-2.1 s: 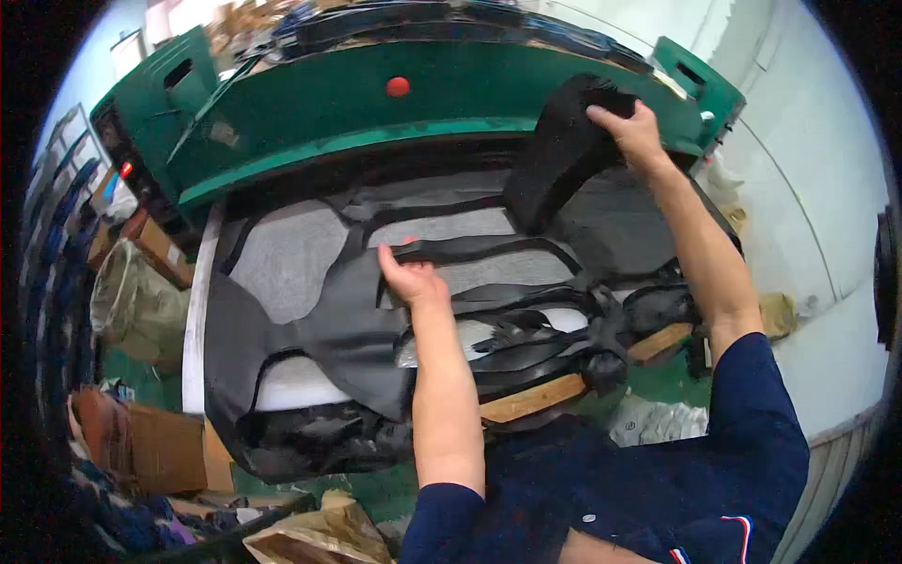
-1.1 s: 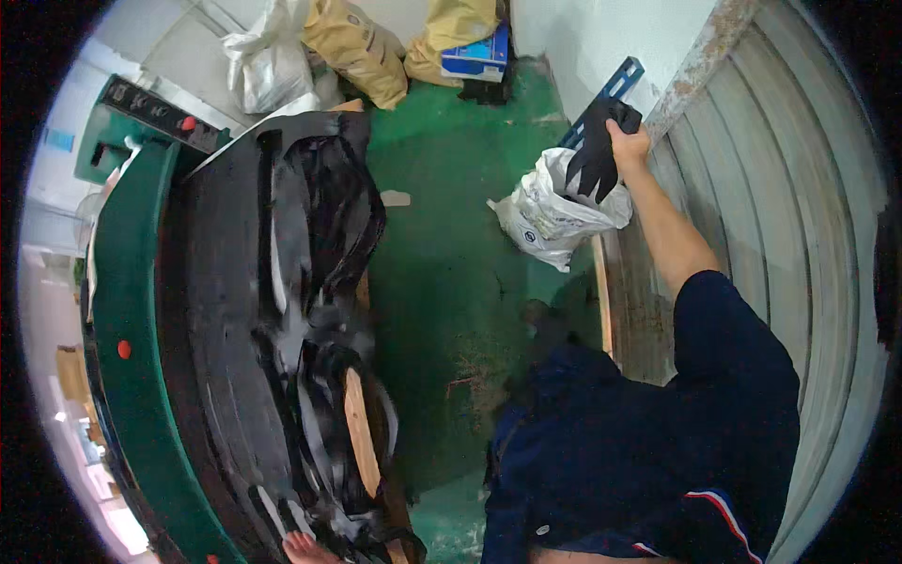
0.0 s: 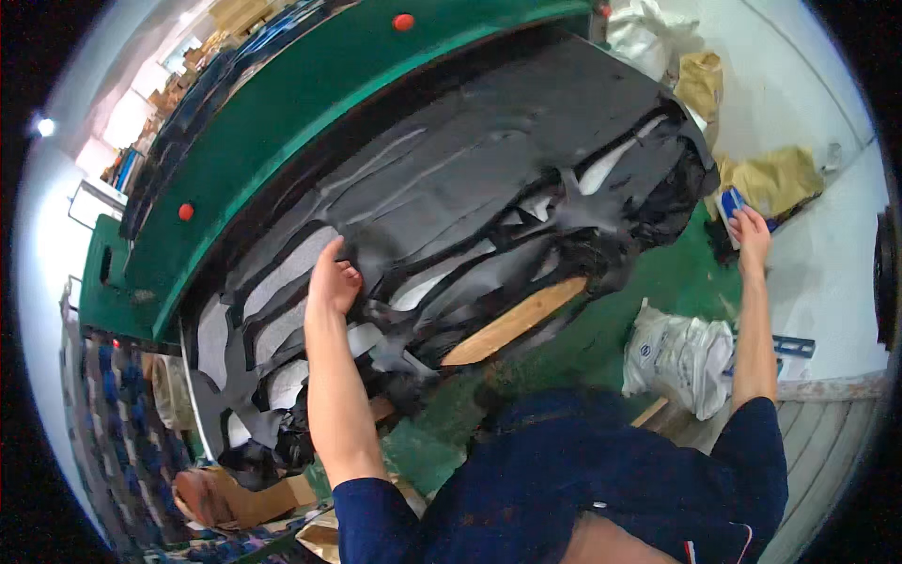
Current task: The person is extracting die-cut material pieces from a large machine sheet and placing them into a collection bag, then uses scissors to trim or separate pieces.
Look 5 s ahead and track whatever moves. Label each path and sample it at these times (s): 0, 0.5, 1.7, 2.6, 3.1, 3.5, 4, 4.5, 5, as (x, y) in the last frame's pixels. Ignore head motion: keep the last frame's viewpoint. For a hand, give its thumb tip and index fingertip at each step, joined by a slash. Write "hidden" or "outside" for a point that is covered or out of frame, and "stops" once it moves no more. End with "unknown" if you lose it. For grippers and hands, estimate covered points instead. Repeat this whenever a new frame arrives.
stack of black die-cut pieces: (437, 220) (437, 220) (495, 114) (667, 97) (676, 82) (662, 79) (657, 79) (682, 74) (800, 235)
left hand: (336, 237)/(349, 252) (343, 229)/(370, 233) (361, 226)/(370, 236) (434, 234)/(428, 242) (425, 237)/(422, 242) (435, 242)/(430, 254) (420, 253)/(418, 261) (415, 240)/(413, 228) (517, 193)/(504, 159)
right hand: (740, 211)/(741, 205) (374, 254)/(370, 220) (524, 104)/(538, 89) (677, 80)/(677, 75) (682, 62)/(681, 58) (689, 33)/(701, 45) (665, 35)/(678, 46) (728, 54)/(726, 55) (836, 224)/(838, 223)

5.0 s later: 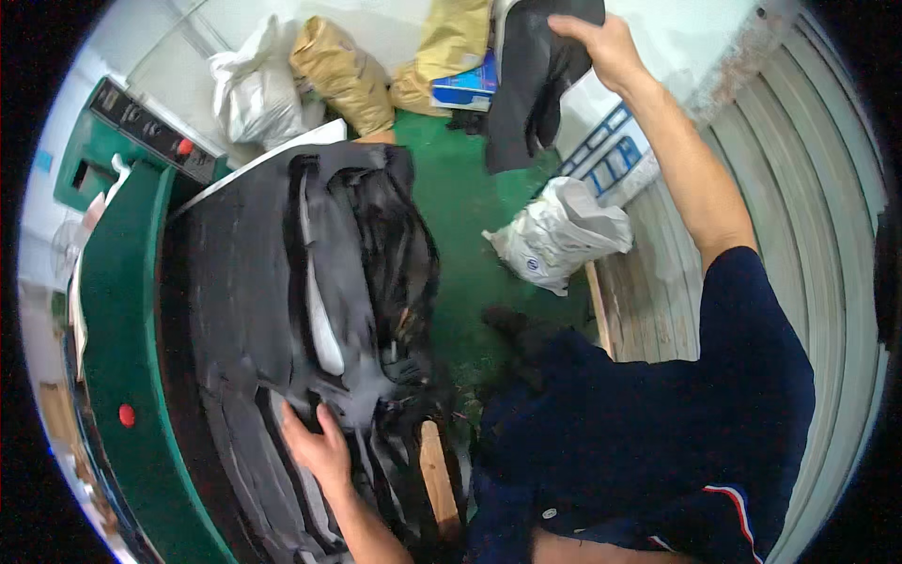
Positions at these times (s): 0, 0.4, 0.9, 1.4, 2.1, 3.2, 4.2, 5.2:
stack of black die-cut pieces: (528, 82) (618, 174) (576, 217) hidden hidden hidden hidden hidden
stack of black die-cut pieces: (271, 268) (271, 268) (271, 268) (271, 268) (271, 268) (278, 278) (437, 6) (584, 214)
left hand: (320, 408)/(284, 401) (308, 418)/(278, 410) (240, 401)/(245, 412) (243, 382)/(265, 380) (243, 361)/(267, 353) (249, 387)/(272, 365) (290, 384)/(275, 382) (285, 386)/(273, 393)
right hand: (552, 24)/(552, 18) (622, 159)/(625, 151) (580, 212)/(591, 202) (559, 139)/(557, 136) (299, 361)/(267, 345) (293, 341)/(257, 339) outside (578, 203)/(579, 199)

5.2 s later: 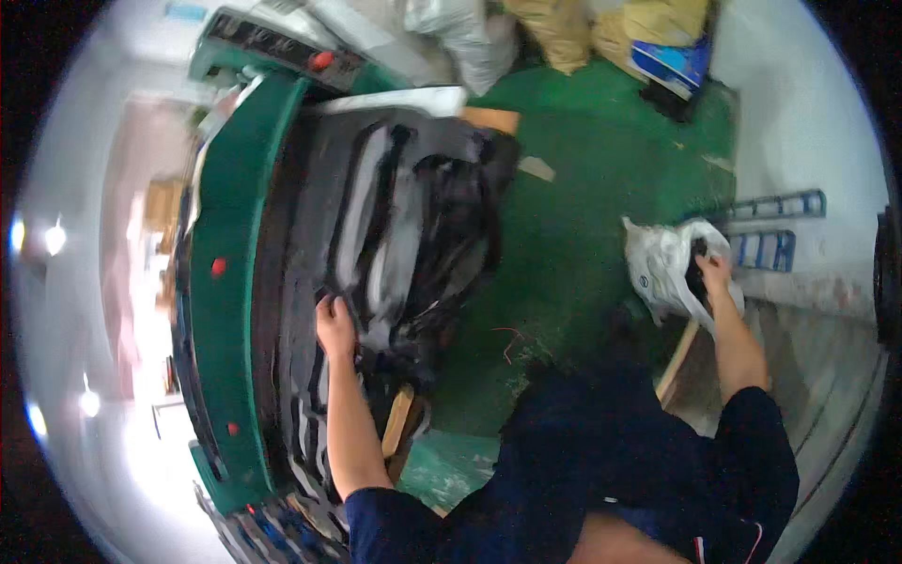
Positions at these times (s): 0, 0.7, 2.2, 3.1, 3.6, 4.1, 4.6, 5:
stack of black die-cut pieces: (295, 352) (295, 352) (309, 336) (279, 295) (307, 107) (731, 229) (691, 267) hidden
left hand: (337, 298)/(329, 296) (288, 392)/(299, 392) (278, 390)/(288, 379) (285, 385)/(293, 379) (290, 380)/(297, 380) (269, 392)/(269, 391) (289, 348)/(288, 345) (294, 304)/(302, 307)
right hand: (696, 257)/(702, 252) (533, 112)/(534, 100) (300, 385)/(286, 368) (258, 317)/(255, 296) (150, 52)/(170, 36) (742, 212)/(753, 207) (689, 249)/(696, 246) (706, 219)/(708, 213)

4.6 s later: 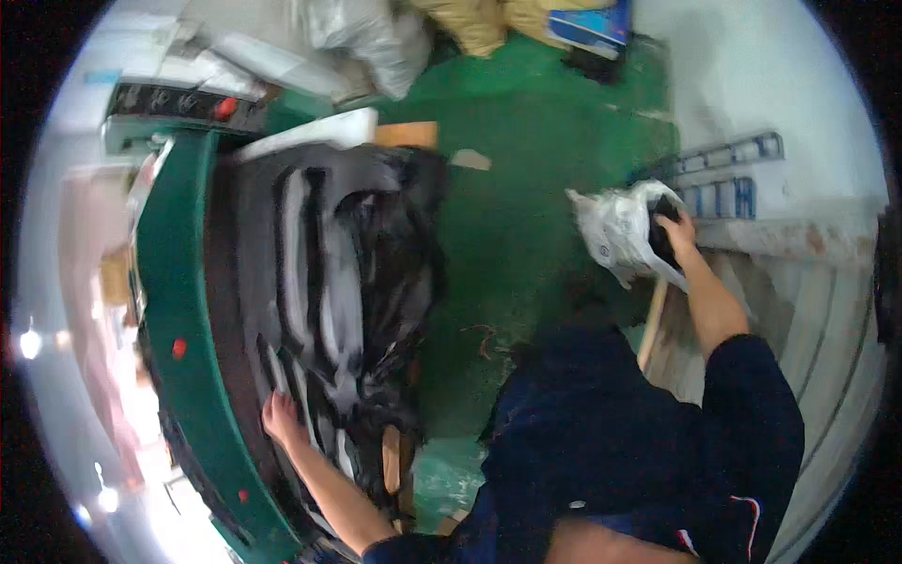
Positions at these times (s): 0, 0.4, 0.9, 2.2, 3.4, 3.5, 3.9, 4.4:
stack of black die-cut pieces: (273, 246) (273, 246) (273, 246) (274, 247) (258, 247) (249, 223) (261, 73) (715, 191)
left hand: (274, 393)/(273, 390) (269, 349)/(277, 348) (263, 297)/(280, 296) (252, 318)/(267, 319) (264, 312)/(277, 304) (268, 315)/(278, 316) (266, 307)/(274, 315) (263, 310)/(271, 311)
right hand: (658, 216)/(664, 211) (671, 182)/(672, 176) (462, 119)/(463, 99) (291, 292)/(264, 284) (260, 262)/(251, 245) (239, 238)/(237, 220) (161, 32)/(175, 8) (725, 176)/(733, 167)

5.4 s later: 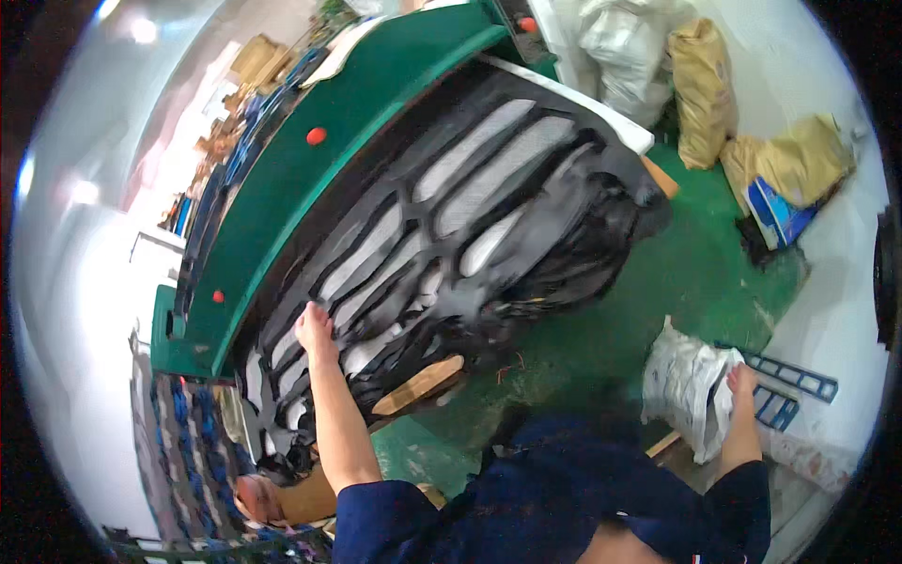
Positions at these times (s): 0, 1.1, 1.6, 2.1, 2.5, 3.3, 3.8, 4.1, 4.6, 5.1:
stack of black die-cut pieces: hidden (299, 311) (299, 311) (302, 315) (298, 315) (305, 308) (295, 297) (306, 305) (305, 304) (286, 264)
left hand: (308, 301)/(313, 305) (258, 360)/(286, 349) (261, 351)/(293, 341) (263, 352)/(278, 328) (269, 352)/(280, 328) (265, 345)/(286, 327) (267, 346)/(288, 329) stops
right hand: (739, 358)/(737, 363) (267, 291)/(264, 283) (273, 328)/(270, 319) (273, 336)/(274, 326) (274, 339)/(272, 326) (280, 328)/(273, 318) (277, 320)/(267, 303) (282, 338)/(273, 319) (283, 323)/(274, 316) (256, 294)/(254, 279)

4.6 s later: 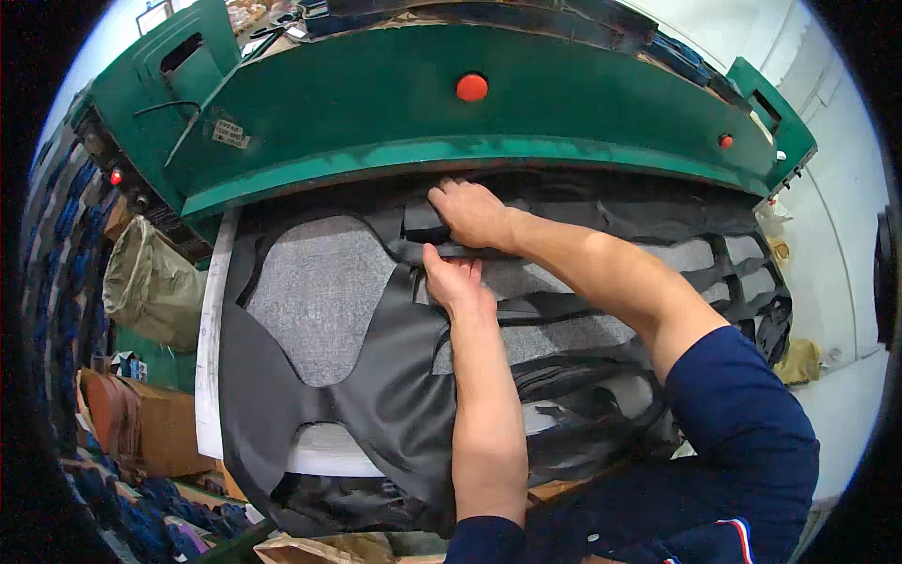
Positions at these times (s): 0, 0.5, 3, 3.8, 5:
stack of black die-cut pieces: (458, 219) (559, 166) hidden hidden hidden
right hand: (454, 226)/(441, 203) (569, 174)/(577, 150) (731, 440)/(729, 440) (762, 288)/(760, 276) (604, 212)/(607, 193)

